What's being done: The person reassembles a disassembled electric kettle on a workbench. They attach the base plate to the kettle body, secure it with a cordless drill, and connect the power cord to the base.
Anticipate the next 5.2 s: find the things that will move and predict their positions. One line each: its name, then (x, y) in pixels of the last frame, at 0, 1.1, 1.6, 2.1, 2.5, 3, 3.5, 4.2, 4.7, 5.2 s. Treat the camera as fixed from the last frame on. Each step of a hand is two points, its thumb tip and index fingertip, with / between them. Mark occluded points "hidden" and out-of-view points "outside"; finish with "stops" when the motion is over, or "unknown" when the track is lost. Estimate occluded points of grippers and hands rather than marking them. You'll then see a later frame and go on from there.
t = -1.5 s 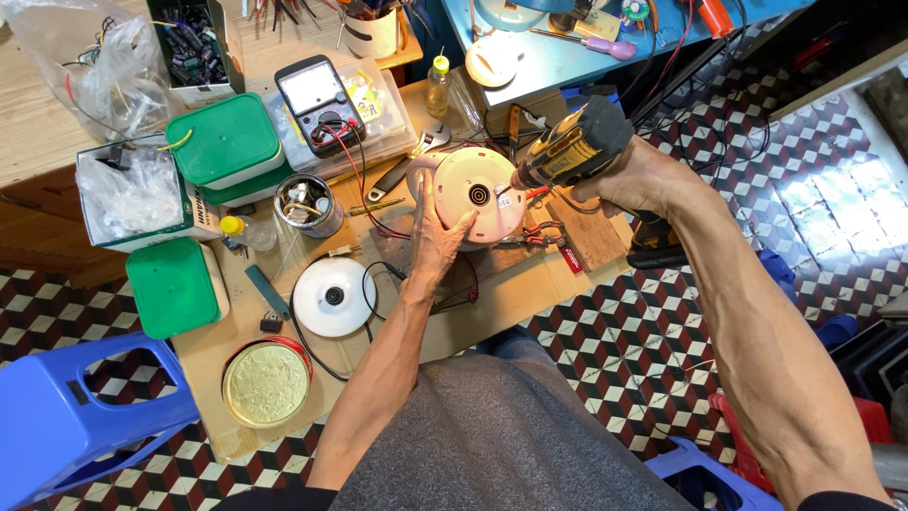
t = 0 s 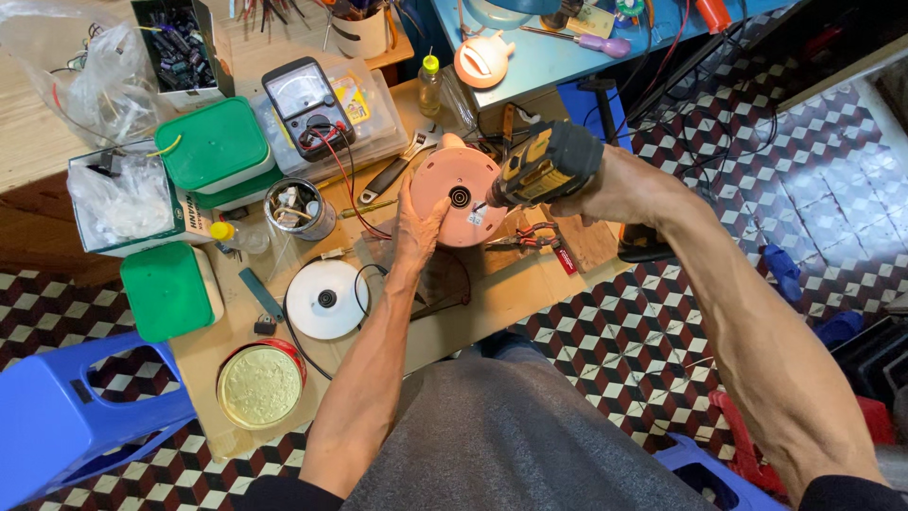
white electric kettle with pink handle: (457, 196) (438, 248) (294, 226) (244, 337) (345, 228) (435, 211) (431, 210) (427, 221) (416, 222) (416, 222)
yellow and black cordless drill: (556, 166) (581, 183) (558, 195) stops
round white kettle power base with cord: (328, 298) (328, 298) (328, 298) (328, 298) (328, 298) (328, 298) (328, 298) (322, 302) (240, 256) (294, 302)
black multimeter probe with lead: hidden hidden (423, 225) (385, 261) (379, 280) (373, 298) stops
red multimeter probe with lead: hidden (524, 199) (524, 199) (423, 262) (384, 263) (338, 265) stops
left hand: (449, 200)/(407, 169) (429, 242)/(408, 237) (339, 265)/(313, 270) (292, 385)/(256, 388) (379, 276)/(362, 276) (473, 292)/(461, 278) (295, 339)/(296, 337) (305, 313)/(304, 328) (254, 291)/(242, 298) (284, 290)/(256, 284)
right hand: (551, 216)/(542, 183) (567, 198)/(569, 203) (462, 248)/(475, 254) (354, 313)/(354, 307) (445, 265)/(437, 260) (489, 186)/(470, 194) (453, 246)/(467, 213) (445, 284)/(470, 233) (438, 275)/(459, 234) (482, 169)/(486, 142)

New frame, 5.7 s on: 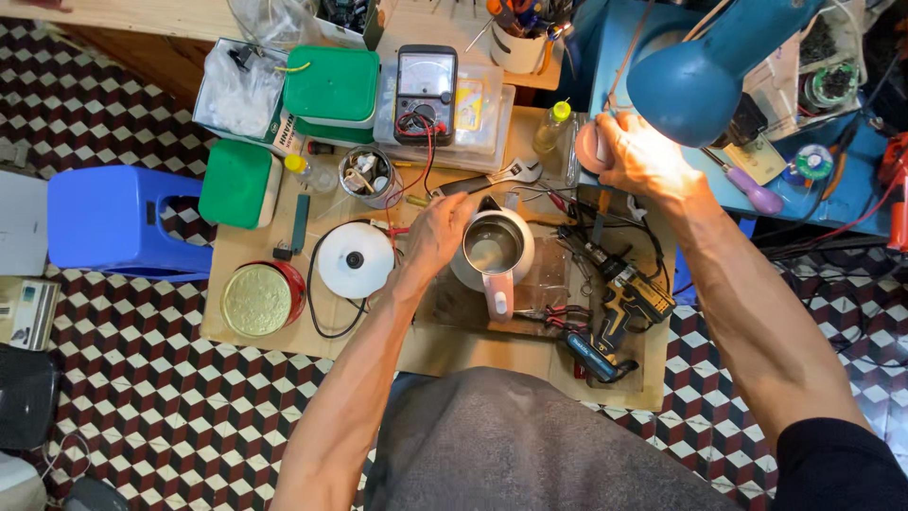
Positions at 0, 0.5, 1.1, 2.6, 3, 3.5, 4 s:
white electric kettle with pink handle: (492, 248) (489, 251) (474, 271) stops
pink kettle lid: (597, 146) (593, 213) (480, 275) stops
left hand: (469, 205)/(462, 193) (481, 198)/(477, 197) (479, 300)/(467, 235) (477, 313)/(496, 252) (477, 309)/(490, 247) (477, 309)/(494, 252) (478, 307)/(500, 262)
right hand: (604, 178)/(600, 120) (565, 239)/(610, 194) (477, 313)/(494, 246) (506, 301)/(522, 275) (510, 290)/(513, 278) (517, 276)/(508, 280) (510, 277)/(508, 276)

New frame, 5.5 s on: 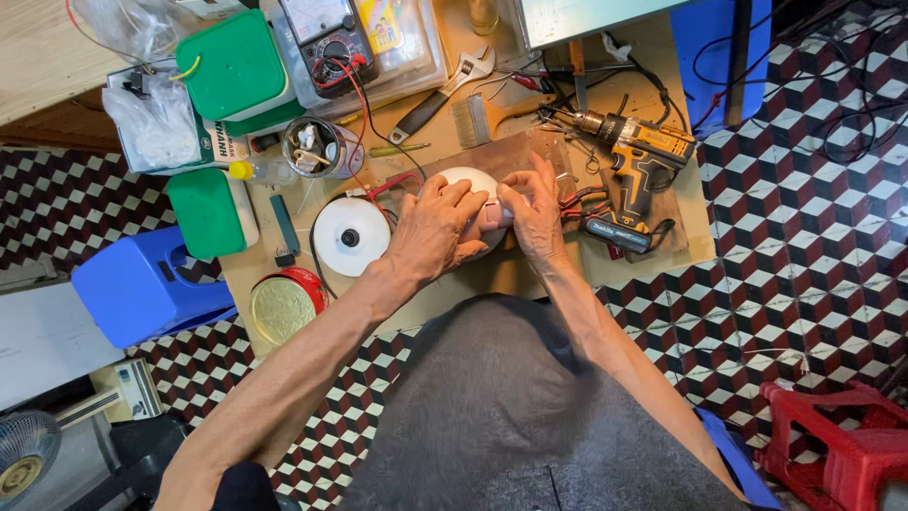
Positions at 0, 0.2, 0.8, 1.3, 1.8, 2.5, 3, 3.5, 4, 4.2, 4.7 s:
white electric kettle with pink handle: (465, 207) (465, 208) (465, 213) (461, 216) (457, 220) (456, 222) (455, 221) (457, 217) (460, 214) (460, 219) (452, 220)
pink kettle lid: (478, 214) (481, 213) (478, 227) (475, 229) (467, 233) (456, 239) (460, 237) stops
left hand: (482, 252)/(483, 202) (482, 249)/(479, 207) (468, 262)/(478, 207) (463, 263)/(472, 213) (474, 246)/(483, 216) (455, 274)/(471, 203) (476, 248)/(467, 222) (470, 236)/(468, 214) (470, 252)/(467, 215) (454, 271)/(473, 218) (458, 260)/(469, 219)
right hand: (503, 191)/(504, 185) (499, 189)/(503, 182) (496, 222)/(486, 210) (496, 229)/(486, 221) (494, 237)/(499, 214) (497, 231)/(490, 218) (501, 232)/(490, 216) (504, 233)/(483, 220) (507, 229)/(484, 220) (501, 229)/(488, 215) (497, 232)/(485, 218)

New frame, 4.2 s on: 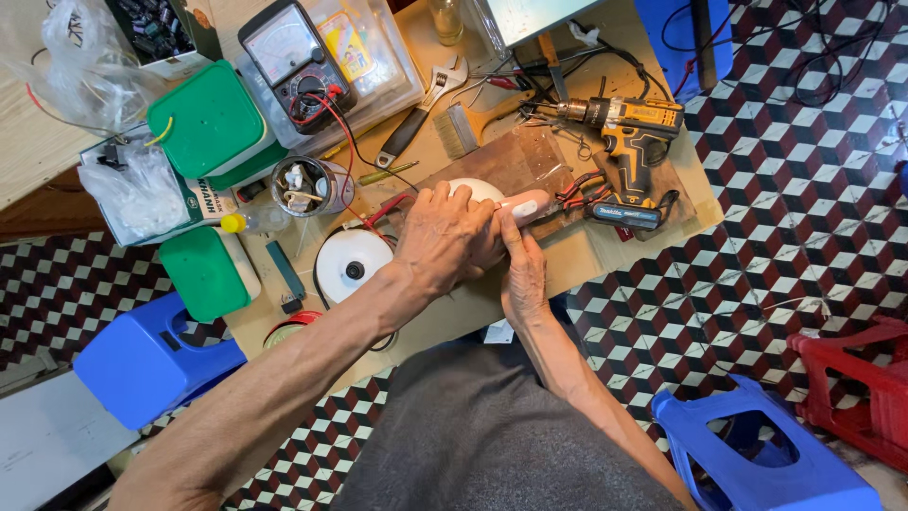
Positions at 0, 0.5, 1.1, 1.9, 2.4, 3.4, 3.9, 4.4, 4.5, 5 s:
white electric kettle with pink handle: (468, 219) (460, 221) (467, 215) (462, 227) (484, 213) (493, 191) (500, 186) stops
pink kettle lid: (484, 234) (480, 232) (476, 229) (440, 246) (440, 246) (515, 206) (498, 188) (501, 188) (503, 184) (503, 198)
left hand: (473, 271)/(484, 213) (475, 260)/(479, 216) (499, 275)/(466, 182) (410, 213)/(401, 190) (450, 211)/(429, 187) (536, 209)/(515, 182) (527, 187)/(454, 157) (527, 184)/(470, 168) (528, 183)/(476, 171) (512, 193)/(448, 182)
right hand: (514, 220)/(496, 209) (510, 224)/(493, 213) (537, 229)/(521, 215) (559, 226)/(568, 198) (553, 242)/(555, 215) (555, 216)/(551, 192) (556, 223)/(546, 189) stops

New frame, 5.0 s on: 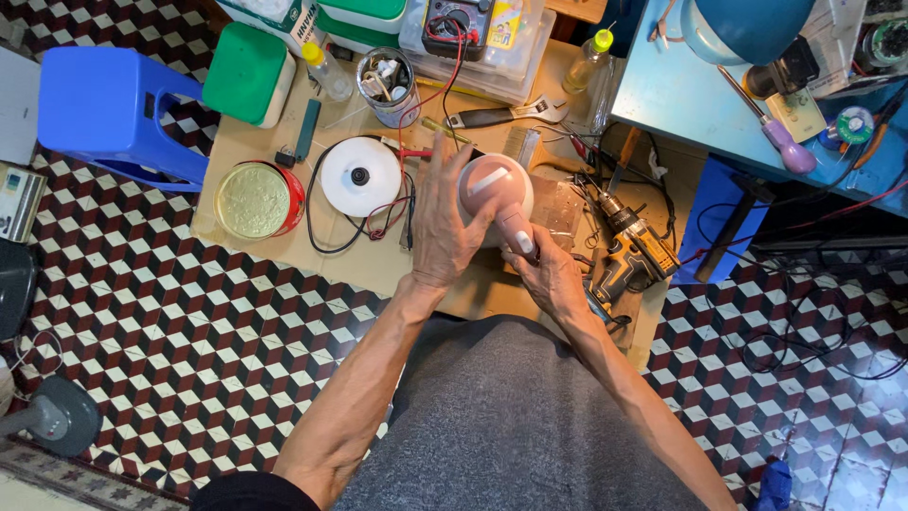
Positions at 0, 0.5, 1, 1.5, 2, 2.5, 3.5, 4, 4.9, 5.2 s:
white electric kettle with pink handle: (492, 200) (494, 200) (489, 202) (490, 201) (492, 202) (491, 198) (494, 201) (486, 206) (479, 210) (475, 214)
left hand: (498, 203)/(464, 154) (498, 204)/(480, 166) (485, 172)/(471, 165) (478, 168)/(473, 157) (477, 175)/(469, 158) (497, 205)/(476, 161) (497, 199)/(475, 175) (475, 227)/(447, 197) (378, 259)/(366, 251) (351, 232)/(342, 230)
right hand: (506, 257)/(518, 228) (507, 259)/(520, 229) (506, 262)/(517, 233) (506, 260)/(517, 231) (505, 262)/(517, 230) (507, 260)/(518, 230) (506, 258)/(516, 230) (519, 247)/(512, 243) (523, 257)/(517, 245) (520, 255)/(519, 258)

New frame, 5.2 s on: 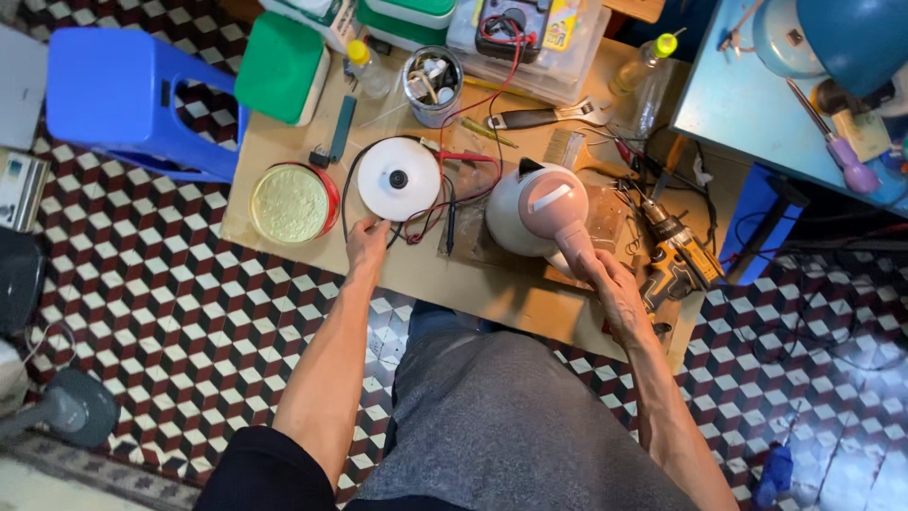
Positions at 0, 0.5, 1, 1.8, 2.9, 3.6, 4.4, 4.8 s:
white electric kettle with pink handle: (535, 212) (511, 202) (506, 204) (532, 225) (574, 181) stops
pink kettle lid: (553, 203) (553, 203) (520, 196) hidden hidden (569, 113) stops
round white kettle power base with cord: (397, 179) (382, 178) (369, 184) (388, 191) stops
black multimeter probe with lead: (451, 227) (451, 227) (451, 227) (451, 227) (451, 227) (441, 253) (183, 122) (161, 77)
red multimeter probe with lead: (465, 156) (465, 156) (465, 156) (465, 156) (465, 156) (465, 156) (437, 169) (496, 171)
left hand: (386, 223)/(373, 220) (364, 203)/(364, 204) (356, 208)/(347, 206) (457, 194)/(457, 194) (409, 263)/(404, 258) (434, 243)/(439, 237) (194, 137)/(220, 125) (164, 87)/(216, 95)
right hand: (587, 256)/(576, 257) (565, 260)/(565, 240) (553, 234)/(549, 241) (596, 240)/(590, 250) (640, 171)/(632, 175) (595, 251)/(599, 245) (469, 194)/(460, 202) (510, 180)/(499, 190)

